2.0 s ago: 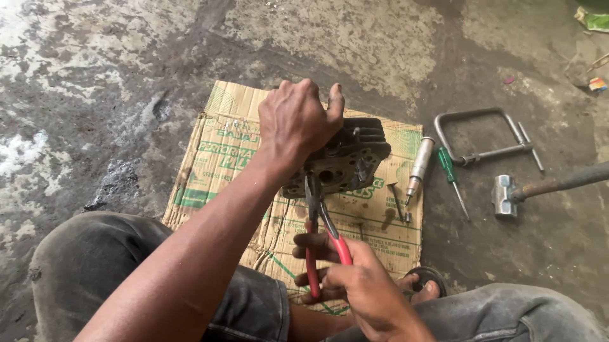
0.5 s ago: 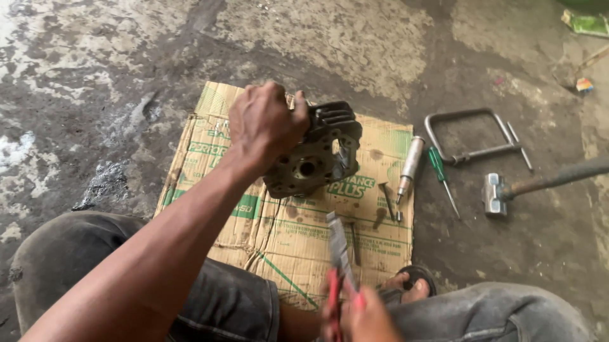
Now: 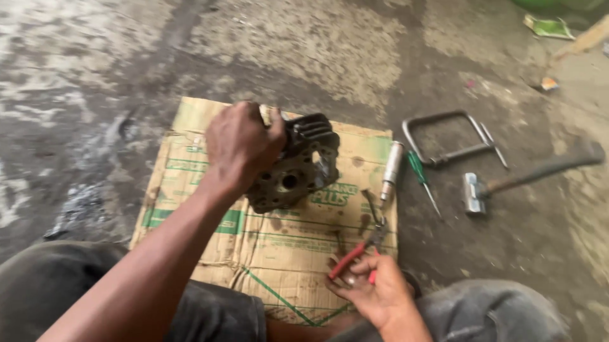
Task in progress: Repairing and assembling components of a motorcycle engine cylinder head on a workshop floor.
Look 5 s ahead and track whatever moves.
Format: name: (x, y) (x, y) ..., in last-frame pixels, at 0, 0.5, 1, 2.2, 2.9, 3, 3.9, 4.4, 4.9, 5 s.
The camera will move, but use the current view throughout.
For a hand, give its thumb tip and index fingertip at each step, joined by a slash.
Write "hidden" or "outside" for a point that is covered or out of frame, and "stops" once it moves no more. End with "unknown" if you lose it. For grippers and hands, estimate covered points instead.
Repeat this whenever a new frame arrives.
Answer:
metal engine cylinder head: (295, 163) (304, 165) (305, 164) (295, 162) (310, 172) (310, 172) (266, 186) (281, 192) (279, 194) (280, 198)
red-handled pliers: (366, 249) (362, 249) (362, 244) (382, 229) (380, 227) (380, 225) (377, 231) (364, 225) (373, 206) (374, 204)
left hand: (277, 110)/(261, 139) (290, 117)/(269, 140) (289, 116)/(270, 138) (285, 112)/(263, 127) (316, 192)/(281, 152) (315, 202)/(280, 150) (257, 241)/(273, 215) (279, 217)/(250, 137) (274, 220)/(253, 156) (278, 227)/(255, 158)
right hand: (359, 268)/(357, 252) (360, 262)/(352, 249) (350, 268)/(346, 254) (383, 232)/(372, 234) (370, 227)/(359, 222) (369, 227)/(358, 223) (356, 237)/(351, 230) (346, 237)/(354, 247) (356, 222)/(364, 228) (358, 219)/(364, 211)

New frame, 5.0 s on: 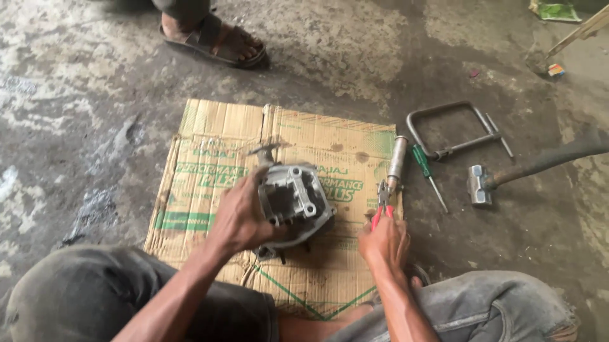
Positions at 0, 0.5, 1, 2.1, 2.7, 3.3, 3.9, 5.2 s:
metal engine cylinder head: (289, 204) (295, 196) (291, 205) (291, 202) (294, 199) (271, 209) (279, 215) (274, 207)
red-handled pliers: (383, 209) (366, 207) (377, 217) (383, 221) stops
green-handled screwdriver: (429, 176) (429, 176) (429, 176) (429, 176) (429, 176) (433, 179) (446, 146) (344, 277)
left hand: (289, 233)/(265, 166) (295, 223)/(268, 153) (287, 235)/(262, 163) (286, 233)/(269, 162) (290, 232)/(271, 172) (245, 210)/(267, 159) (280, 190)/(267, 167) (288, 182)/(269, 161)
right hand: (368, 224)/(374, 216) (348, 220)/(355, 228) (355, 233)/(371, 229) (330, 220)/(328, 205) (341, 201)/(341, 191) (440, 190)/(453, 186) (450, 165)/(444, 168) (328, 230)/(327, 227)

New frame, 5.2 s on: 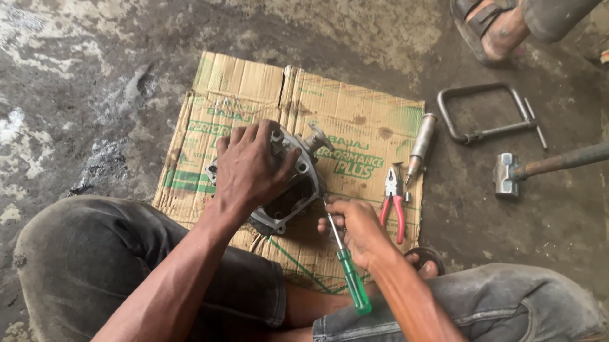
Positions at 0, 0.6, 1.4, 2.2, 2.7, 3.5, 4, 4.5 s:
metal engine cylinder head: (278, 179) (282, 183) (287, 184) (289, 181) (290, 175) (289, 185) stops
green-handled screwdriver: (344, 255) (317, 261) (317, 257) (320, 248) (322, 241) (325, 247) (325, 254) (319, 254)
left hand: (295, 153)/(275, 129) (299, 157)/(274, 127) (314, 170)/(277, 127) stops
right hand: (330, 207)/(329, 203) (320, 205)/(316, 216) (321, 202)/(310, 216) (323, 201)/(312, 214) (325, 200)/(314, 212) (326, 193)/(316, 208) (328, 204)/(317, 215) (327, 203)/(314, 217)

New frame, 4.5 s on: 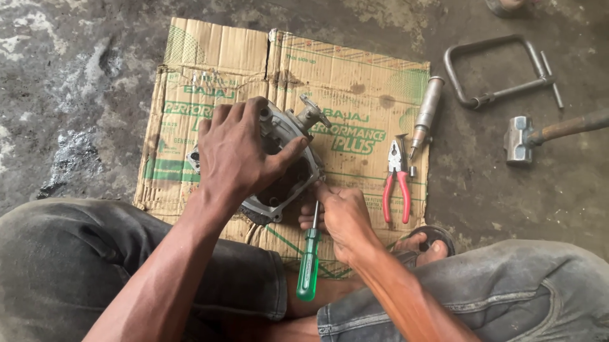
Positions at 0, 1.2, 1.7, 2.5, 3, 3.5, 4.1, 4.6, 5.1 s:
green-handled screwdriver: (312, 237) (311, 233) (312, 232) (316, 239) (322, 231) (323, 235) (325, 236) (379, 243) (350, 234)
right hand: (319, 181)/(306, 197) (317, 175)/(305, 190) (315, 171)/(306, 189) (319, 184)/(308, 199) (322, 179)/(313, 194) (321, 185)/(314, 199) (320, 180)/(311, 194) (345, 161)/(341, 175) (325, 168)/(339, 168)

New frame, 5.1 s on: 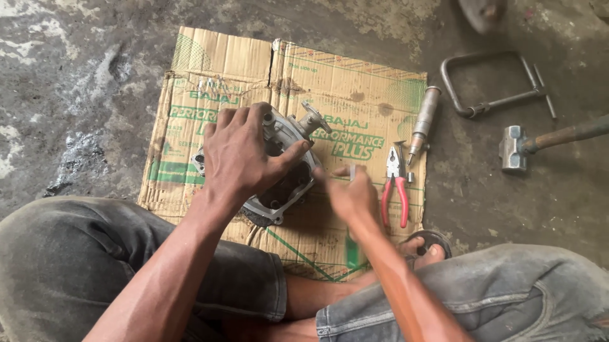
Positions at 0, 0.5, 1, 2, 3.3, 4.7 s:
green-handled screwdriver: (352, 237) (365, 235) (380, 231) (345, 189) (344, 193) hidden
right hand: (328, 172)/(342, 172) (343, 188)/(339, 161) (342, 176)/(347, 172) (337, 181)/(332, 173) (339, 185)/(331, 177) (325, 166)/(317, 156)

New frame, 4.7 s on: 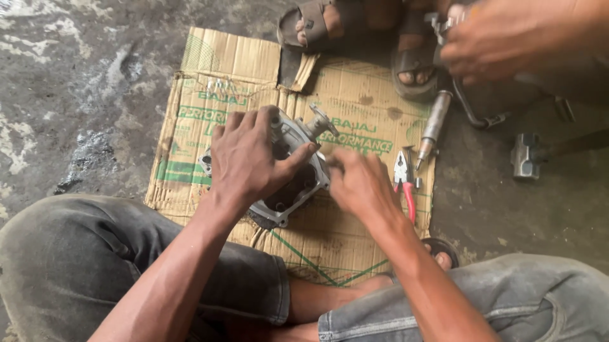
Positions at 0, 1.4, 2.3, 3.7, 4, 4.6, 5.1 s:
metal engine cylinder head: (282, 169) (283, 170) (274, 168) (283, 191) (281, 181) (291, 185) (296, 181)
green-handled screwdriver: hidden (364, 179) (399, 214) (400, 191) (369, 198) (362, 214) (362, 227)
left hand: (311, 149)/(273, 113) (299, 178)/(287, 101) (280, 209)/(266, 131) (274, 222)/(293, 160) (271, 211)/(290, 151) (280, 215)/(299, 162) (288, 224)/(312, 159)
right hand: (337, 167)/(329, 156) (350, 175)/(345, 166) (382, 164)/(384, 148) (385, 183)/(393, 165) (356, 196)/(360, 179) (355, 221)/(357, 193) (360, 238)/(363, 215)

